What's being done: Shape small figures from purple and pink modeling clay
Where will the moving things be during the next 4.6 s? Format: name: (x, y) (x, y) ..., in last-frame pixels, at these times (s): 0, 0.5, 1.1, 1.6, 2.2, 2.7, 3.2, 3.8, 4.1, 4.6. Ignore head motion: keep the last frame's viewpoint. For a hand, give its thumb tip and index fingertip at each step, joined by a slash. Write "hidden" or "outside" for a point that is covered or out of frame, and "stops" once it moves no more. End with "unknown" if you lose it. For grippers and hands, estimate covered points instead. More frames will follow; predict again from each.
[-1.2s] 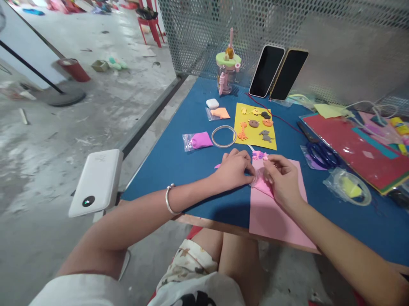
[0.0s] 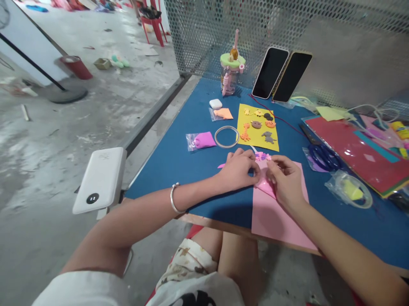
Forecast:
left hand: (260, 177)/(258, 178) (261, 160)/(269, 156) (261, 163)/(272, 156) (262, 165)/(273, 157) (261, 165)/(275, 157) (260, 165)/(273, 158) (260, 164)/(274, 157) (257, 176)/(258, 175) (260, 177)/(263, 176) (260, 178)/(261, 177)
right hand: (267, 163)/(269, 161) (273, 160)/(275, 159) (274, 160)/(276, 158) (274, 160)/(276, 158) (274, 161)/(277, 158) (275, 160)/(277, 159) (274, 161)/(276, 160) (270, 159)/(272, 159) (268, 160)/(269, 160) (267, 161)/(268, 160)

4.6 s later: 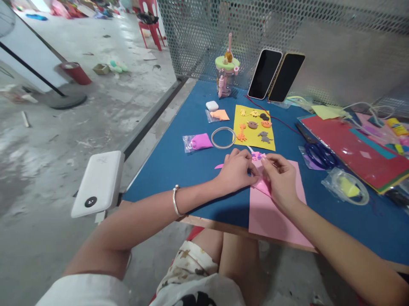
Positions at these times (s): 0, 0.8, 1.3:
small piece of pink clay: (263, 157) (265, 157) (271, 154)
left hand: (257, 178)/(258, 177) (258, 175)/(257, 175) (259, 161)/(265, 157)
right hand: (262, 160)/(264, 160) (264, 161)/(266, 160) (270, 159)/(272, 158)

